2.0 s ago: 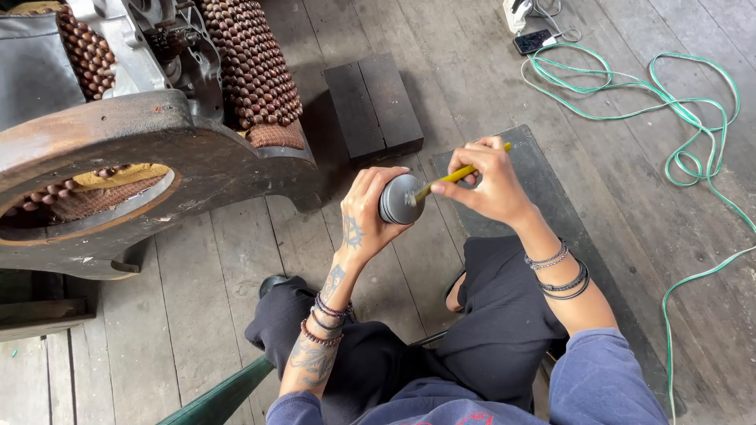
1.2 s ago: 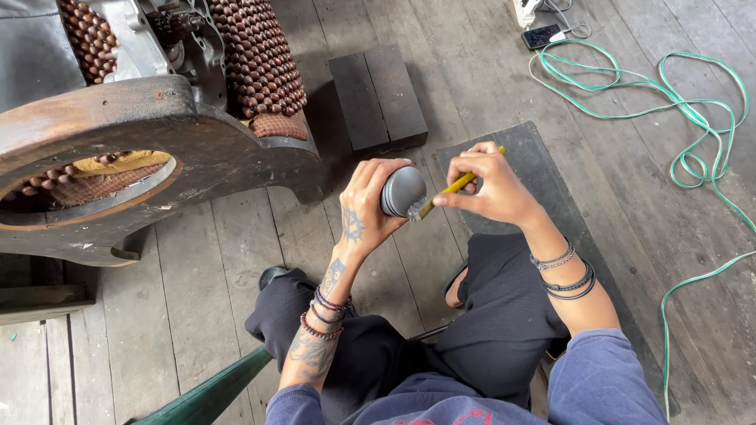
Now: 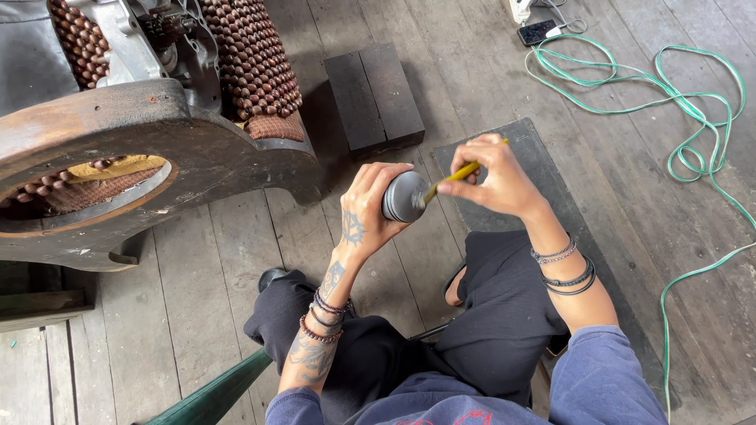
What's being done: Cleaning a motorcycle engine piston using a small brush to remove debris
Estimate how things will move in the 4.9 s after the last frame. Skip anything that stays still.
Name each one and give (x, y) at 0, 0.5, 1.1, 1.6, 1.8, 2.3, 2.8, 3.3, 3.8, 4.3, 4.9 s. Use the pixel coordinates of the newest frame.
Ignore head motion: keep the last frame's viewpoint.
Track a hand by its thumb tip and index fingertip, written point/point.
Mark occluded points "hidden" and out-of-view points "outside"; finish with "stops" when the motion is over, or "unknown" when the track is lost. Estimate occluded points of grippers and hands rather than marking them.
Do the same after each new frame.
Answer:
gray metal piston: (404, 197) (404, 196) (402, 195) (402, 194) (402, 193) (401, 193) (406, 196) (406, 197) (394, 191) (391, 194) (389, 199)
left hand: (416, 206)/(411, 170) (413, 209)/(412, 172) (415, 203)/(408, 168) (413, 202)/(408, 168) (410, 201)/(406, 166) (416, 200)/(407, 165) (413, 202)/(413, 167) (415, 202)/(412, 169) (412, 200)/(396, 164) (418, 217)/(401, 158) (374, 192)/(395, 161)
right hand: (437, 191)/(458, 182) (434, 206)/(454, 193) (439, 184)/(460, 175) (438, 192)/(459, 180) (434, 201)/(454, 187) (435, 176)/(458, 171) (441, 178)/(458, 164) (436, 178)/(454, 170) (462, 165)/(452, 166) (443, 183)/(448, 191) (424, 185)/(442, 180)

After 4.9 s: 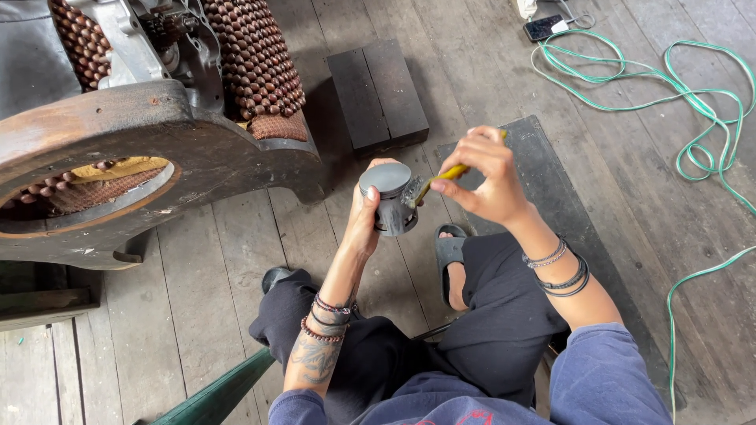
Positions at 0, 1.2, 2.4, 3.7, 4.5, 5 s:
small yellow-handled brush: (455, 172) (443, 176) (451, 168) (446, 171) (450, 157) (442, 170)
left hand: (375, 192)/(396, 160) (393, 196)/(405, 171) (380, 196)/(390, 165) (375, 198)/(388, 166) (348, 170)/(376, 143) (363, 179)/(386, 157)
right hand: (425, 185)/(443, 180) (417, 195)/(436, 182) (422, 181)/(444, 173) (417, 183)/(439, 176) (422, 168)/(442, 164) (410, 187)/(430, 170)

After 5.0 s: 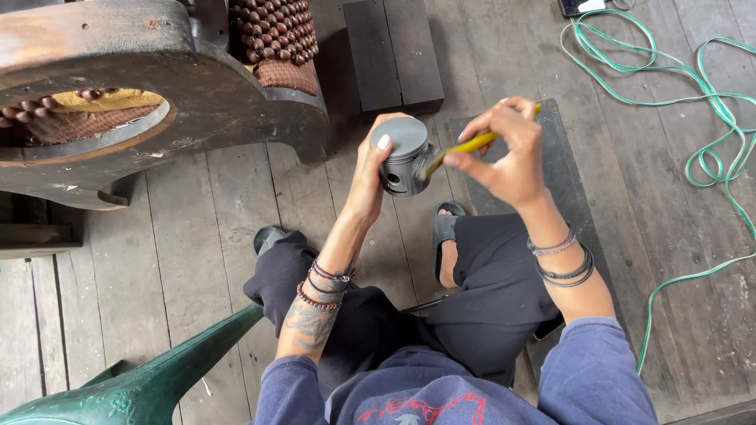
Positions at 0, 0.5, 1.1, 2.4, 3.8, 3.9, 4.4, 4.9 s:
gray metal piston: (402, 155) (403, 148) (401, 151) (400, 152) (385, 137) (385, 139) stops
small yellow-handled brush: (475, 143) (481, 137) (488, 130) (463, 156) (477, 137) (470, 143) (468, 149) (462, 155)
left hand: (387, 142)/(412, 121) (390, 139)/(403, 116) (392, 143)/(405, 117) (384, 136)/(406, 105) (368, 127)/(373, 105) (365, 126)/(372, 102) (359, 129)/(375, 106) (359, 128)/(381, 110)
right hand: (437, 157)/(461, 141) (438, 147)/(464, 135) (448, 138)/(474, 131) (425, 178)/(451, 162) (434, 149)/(465, 142) (429, 157)/(459, 150) (429, 168)/(458, 158) (420, 174)/(451, 164)

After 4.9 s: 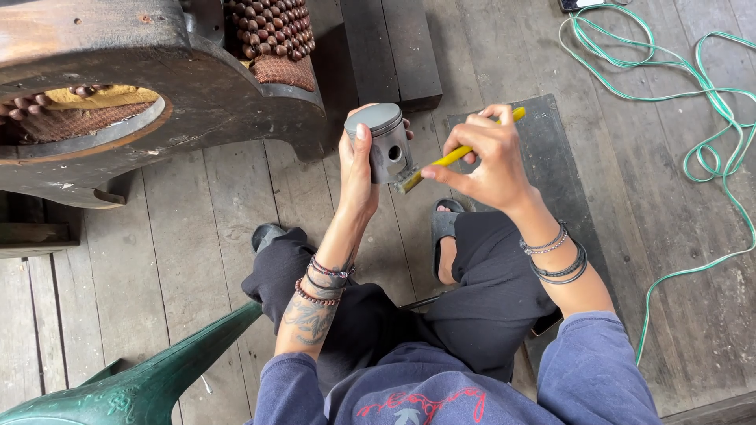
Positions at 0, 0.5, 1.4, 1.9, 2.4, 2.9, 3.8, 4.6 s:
gray metal piston: (382, 142) (392, 141) (397, 152) (392, 148) (386, 141) (389, 142) (390, 157) (381, 162)
small yellow-handled brush: (459, 152) (462, 149) (470, 149) (463, 156) (472, 150) (473, 148) (468, 153) (456, 168)
left hand: (356, 125)/(378, 107) (359, 127)/(376, 101) (371, 142)/(399, 107) (373, 137)/(389, 106) (352, 137)/(375, 101) (367, 140)/(386, 101) (347, 124)/(411, 113) (341, 127)/(403, 123)
right hand: (417, 171)/(448, 161) (421, 166)/(453, 157) (426, 167)/(462, 155) (415, 175)/(454, 163) (421, 164)/(458, 158) (422, 165)/(459, 157) (420, 173)/(458, 162) (414, 193)/(450, 175)

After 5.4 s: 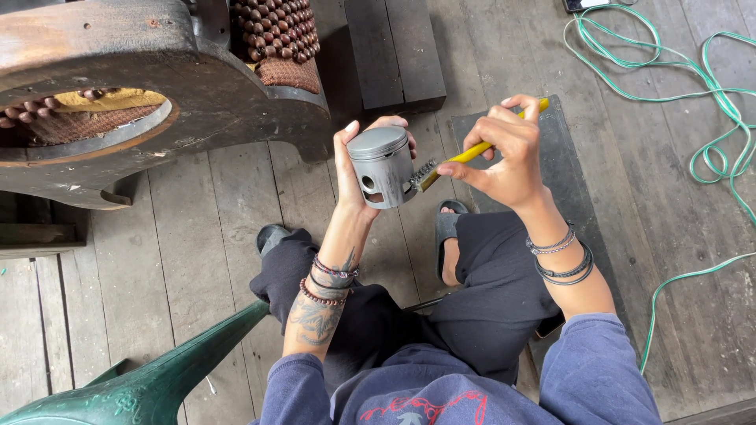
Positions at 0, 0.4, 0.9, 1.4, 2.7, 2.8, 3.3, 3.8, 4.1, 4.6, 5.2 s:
gray metal piston: (383, 166) (382, 165) (368, 135) (377, 130) (383, 135) (382, 134) (383, 133) (380, 132) (382, 131) (380, 131) (376, 134)
small yellow-handled brush: (477, 150) (475, 145) (455, 141) (453, 155) (453, 162) (450, 159) (450, 150) stops
left hand: (354, 124)/(403, 122) (348, 122)/(396, 120) (320, 119)/(360, 94) (371, 125)/(360, 98) (386, 132)/(364, 105) (385, 131)/(362, 106) (391, 131)/(359, 107) (384, 123)/(364, 101) (393, 127)/(361, 103) (391, 126)/(358, 100) (386, 127)/(353, 106)
right hand: (430, 170)/(470, 159) (431, 163)/(468, 153) (444, 142)/(451, 145) (441, 151)/(450, 148) (459, 174)/(457, 134) (462, 167)/(458, 136) (454, 150)/(452, 146) (457, 144)/(461, 140) (456, 147)/(460, 146) (465, 146)/(469, 146) (466, 150)/(470, 150)

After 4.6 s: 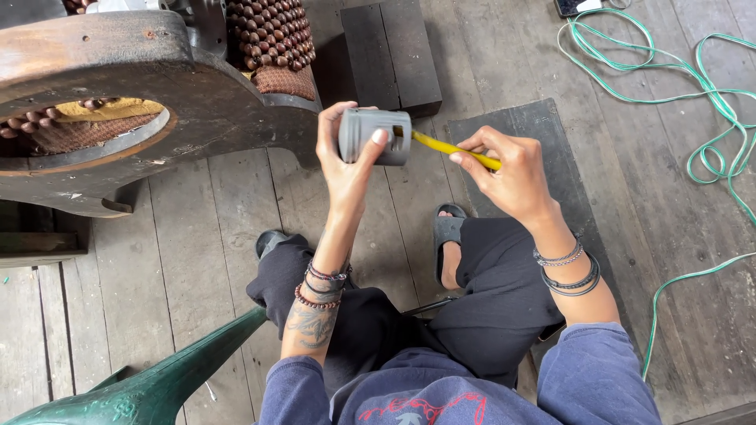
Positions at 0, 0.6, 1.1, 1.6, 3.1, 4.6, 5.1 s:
gray metal piston: (376, 137) (371, 139) (369, 144) (368, 136) (364, 153) (372, 131) (392, 139)
small yellow-handled brush: (450, 149) (446, 151) (446, 154) (446, 144) (429, 181) (449, 147) (475, 153)
left hand: (386, 132)/(353, 107) (381, 132)/(349, 113) (380, 138)/(350, 115) (355, 118)/(361, 109) (351, 133)/(362, 116) (345, 117)/(367, 123) (359, 118)/(394, 135)
right hand: (459, 150)/(463, 150) (460, 154)/(464, 154) (460, 156)/(465, 156) (461, 149)/(467, 147) (438, 183)/(437, 200) (471, 144)/(475, 136) (472, 154)/(469, 145)

